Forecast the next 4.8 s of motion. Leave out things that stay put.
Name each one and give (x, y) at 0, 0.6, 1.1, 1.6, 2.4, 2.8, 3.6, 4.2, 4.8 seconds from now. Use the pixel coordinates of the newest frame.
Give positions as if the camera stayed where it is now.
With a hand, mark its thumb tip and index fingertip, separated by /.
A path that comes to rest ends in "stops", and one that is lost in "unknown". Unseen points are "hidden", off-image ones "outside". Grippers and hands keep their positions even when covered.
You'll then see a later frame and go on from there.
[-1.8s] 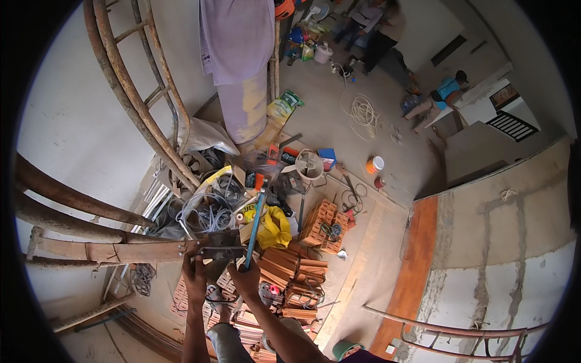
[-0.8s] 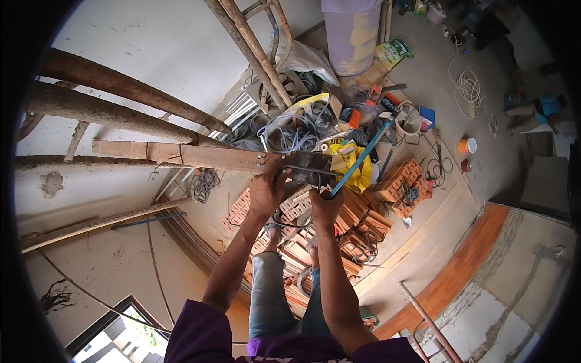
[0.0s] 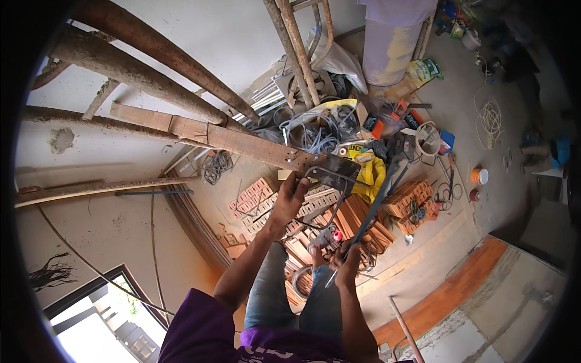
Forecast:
bent rebar stirrup: (320, 198) (323, 199) (321, 200) (319, 202) (337, 218) (337, 228) (322, 203) (327, 200) (326, 199)
blue rebar bending bar: (370, 216) (318, 231) (383, 238) (375, 221) (388, 215) (385, 219) (363, 193) (369, 206) (403, 215)
left hand: (307, 180)/(306, 182) (307, 181)/(302, 181) (305, 180)/(304, 187) (302, 179)/(307, 188) (313, 169)/(307, 164) (311, 168)/(309, 162) (302, 190)/(313, 196) (302, 198)/(310, 200) (302, 195)/(309, 199)
right hand: (360, 244)/(343, 251) (315, 259)/(304, 269) (366, 262)/(360, 264) (352, 244)/(348, 252) (348, 238)/(343, 240) (347, 245)/(345, 248) (334, 219)/(331, 223) (360, 229)/(347, 236) (398, 239)/(391, 239)

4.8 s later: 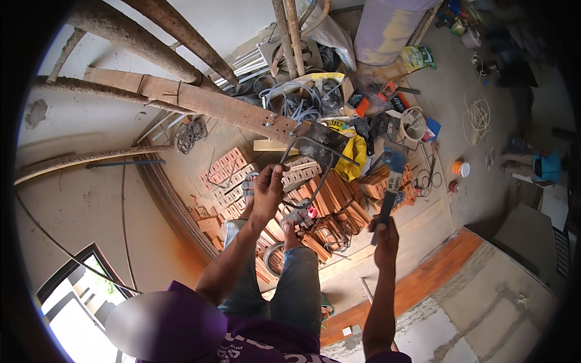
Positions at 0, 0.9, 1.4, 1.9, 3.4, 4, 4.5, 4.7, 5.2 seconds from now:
blue rebar bending bar: (389, 198) (390, 138) (385, 132) (387, 130) (384, 136) (384, 137) (384, 138) (383, 131) (383, 137)
right hand: (383, 223)/(374, 222) (418, 132)/(425, 122) (414, 121)/(421, 108) (417, 122)/(424, 109) (409, 127)/(412, 106) (410, 129)/(415, 107) (412, 132)/(417, 111) (415, 121)/(421, 103) (415, 127)/(421, 111)

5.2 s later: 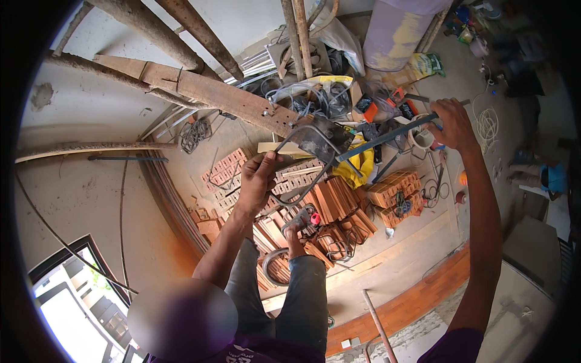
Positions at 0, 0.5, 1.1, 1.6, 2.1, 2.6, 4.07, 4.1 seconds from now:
blue rebar bending bar: (393, 134) (393, 150) (400, 136) (397, 151) (395, 170) (398, 150) (389, 181) (388, 182)
right hand: (427, 124)/(433, 107) (430, 151)/(439, 138) (433, 131)/(442, 117) (429, 151)/(439, 138) (425, 178)/(436, 168) (433, 150)/(438, 130) (424, 187)/(435, 181) (423, 190)/(434, 185)

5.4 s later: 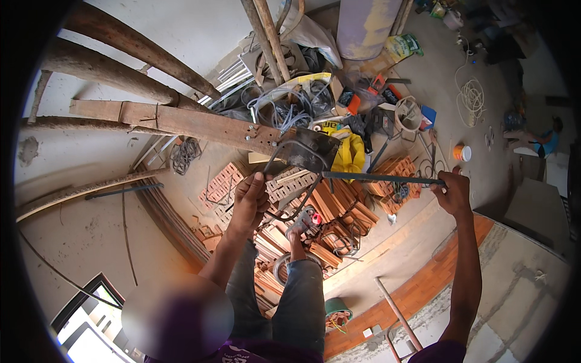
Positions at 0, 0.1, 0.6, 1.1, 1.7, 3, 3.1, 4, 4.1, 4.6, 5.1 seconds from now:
bent rebar stirrup: (290, 180) (291, 181) (290, 179) (288, 182) (290, 182) (289, 184) (289, 184) (290, 185) (288, 185) (289, 185) (309, 198)
blue rebar bending bar: (383, 178) (381, 178) (381, 167) (378, 168) (377, 184) (367, 207) (366, 208) (345, 229) (344, 228) (406, 243) (327, 249)
right hand: (431, 186)/(441, 184) (428, 185)/(439, 185) (430, 171)/(442, 170) (426, 178)/(436, 178) (419, 201)/(430, 202) (402, 234)/(409, 240) (401, 236)/(408, 242) (363, 267)/(365, 281) (361, 267)/(364, 280) (397, 261)/(388, 264) (308, 257)/(304, 269)

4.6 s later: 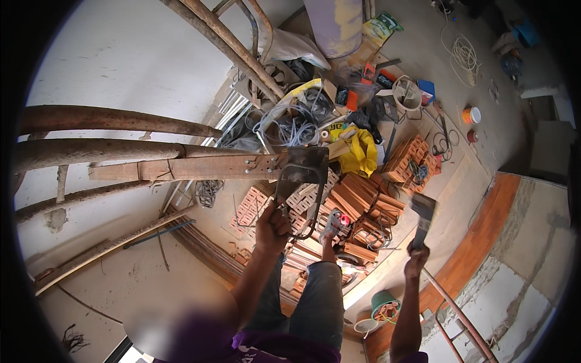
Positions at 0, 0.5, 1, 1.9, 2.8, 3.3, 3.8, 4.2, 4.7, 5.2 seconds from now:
bent rebar stirrup: (298, 200) (313, 209) (383, 174) (336, 189) (368, 208) (387, 246) (449, 227) (436, 221) (385, 213) (370, 248)
blue rebar bending bar: (420, 227) (349, 248) (328, 257) (324, 212) (356, 236) stops
red tape measure: (344, 221) (344, 221) (344, 221) (344, 221) (346, 267) (378, 270) (378, 308) (365, 310) (360, 313) (412, 307)
left hand: (271, 203)/(280, 202) (276, 214)/(288, 216) (364, 172)/(369, 174) (322, 176)/(328, 179) (357, 200)/(360, 198) (387, 260)/(383, 240) (434, 240)/(432, 214) (404, 202)/(411, 197) (329, 200)/(350, 194) (345, 213)/(352, 216)
right hand: (416, 246)/(410, 251) (336, 259)/(334, 270) (319, 262)/(318, 269) (329, 225)/(340, 224) (362, 262)/(351, 252) (390, 273)/(386, 256) (380, 303)/(377, 294) (373, 298)/(364, 294) (366, 300)/(359, 297) (414, 298)/(408, 292)

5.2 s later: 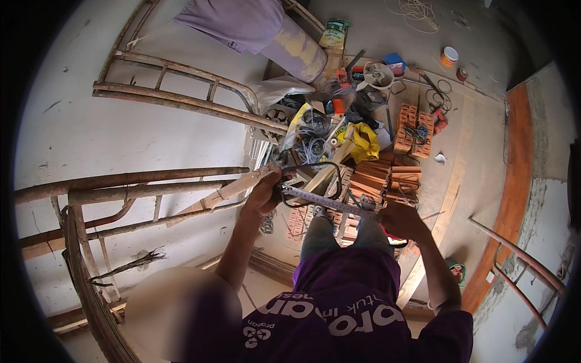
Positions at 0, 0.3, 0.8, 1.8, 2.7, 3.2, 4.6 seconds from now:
bent rebar stirrup: (310, 185) (316, 202) (310, 199) (313, 231) (315, 236) (312, 235) (311, 233)
red tape measure: (392, 231) (403, 208) (404, 209) (398, 230) (388, 238) hidden (389, 228)
left hand: (276, 168)/(290, 171) (281, 176)/(299, 184) (274, 177)/(285, 176) (282, 213)/(299, 216) (289, 218)/(304, 222) (286, 217)/(299, 222) (284, 217)/(302, 220)
right hand: (382, 219)/(379, 218) (392, 200)/(391, 201) (388, 201)/(388, 199) (384, 223)/(385, 222) (379, 235)/(377, 233) (366, 239)/(367, 239) (380, 228)/(379, 229)

